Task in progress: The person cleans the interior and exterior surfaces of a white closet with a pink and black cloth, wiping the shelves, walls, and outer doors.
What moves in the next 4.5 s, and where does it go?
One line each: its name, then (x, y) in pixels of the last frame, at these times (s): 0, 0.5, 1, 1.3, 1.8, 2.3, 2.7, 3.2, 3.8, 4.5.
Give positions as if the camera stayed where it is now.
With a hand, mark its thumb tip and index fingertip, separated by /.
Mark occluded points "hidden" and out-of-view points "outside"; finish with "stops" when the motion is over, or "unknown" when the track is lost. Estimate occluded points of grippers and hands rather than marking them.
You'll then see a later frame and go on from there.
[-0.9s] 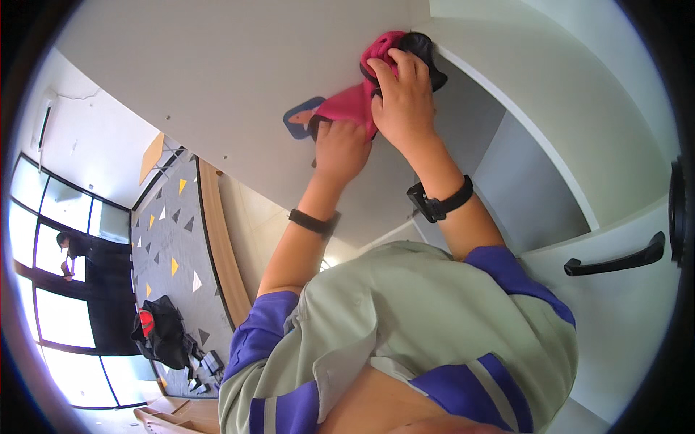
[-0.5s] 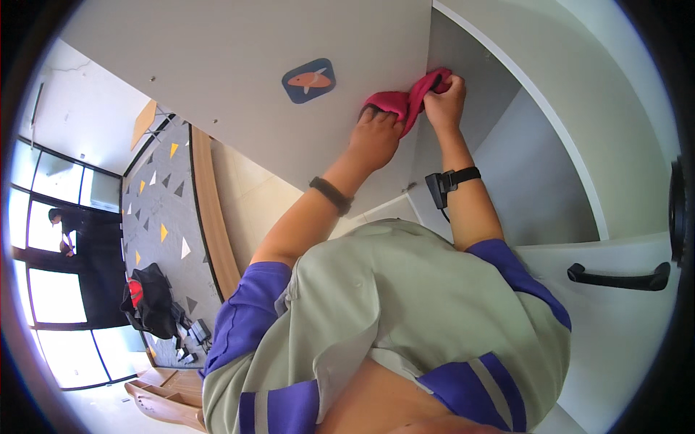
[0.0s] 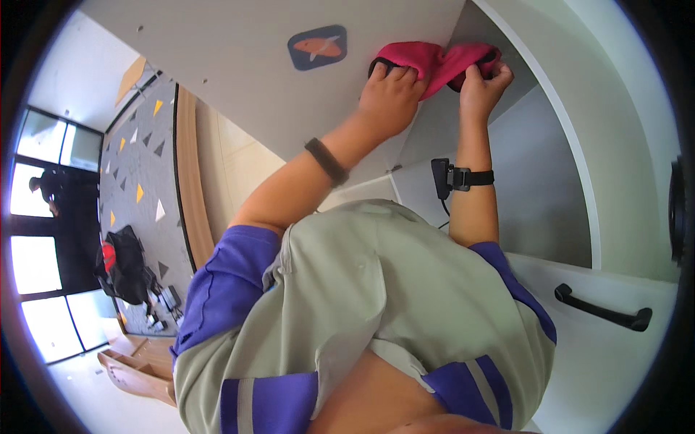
pink and black cloth: (437, 65) (365, 123) (292, 85) (285, 124) (253, 62) (301, 121) (286, 93) (253, 56) (291, 128) outside
left hand: (411, 95)/(419, 79) (349, 151)/(356, 141) (292, 131)/(295, 124) (289, 156)/(291, 150) (249, 79)/(221, 57) (297, 126)/(289, 102) (271, 86)/(266, 56) (245, 46)/(233, 14) (290, 125)/(287, 100) unknown
right hand: (465, 62)/(485, 57) (376, 118)/(380, 105) (299, 84)/(284, 72) (297, 128)/(277, 125) (276, 69)/(266, 51) (309, 133)/(297, 117) (295, 129)/(291, 107) (280, 88)/(261, 65) (304, 146)/(291, 135) (264, 36)/outside

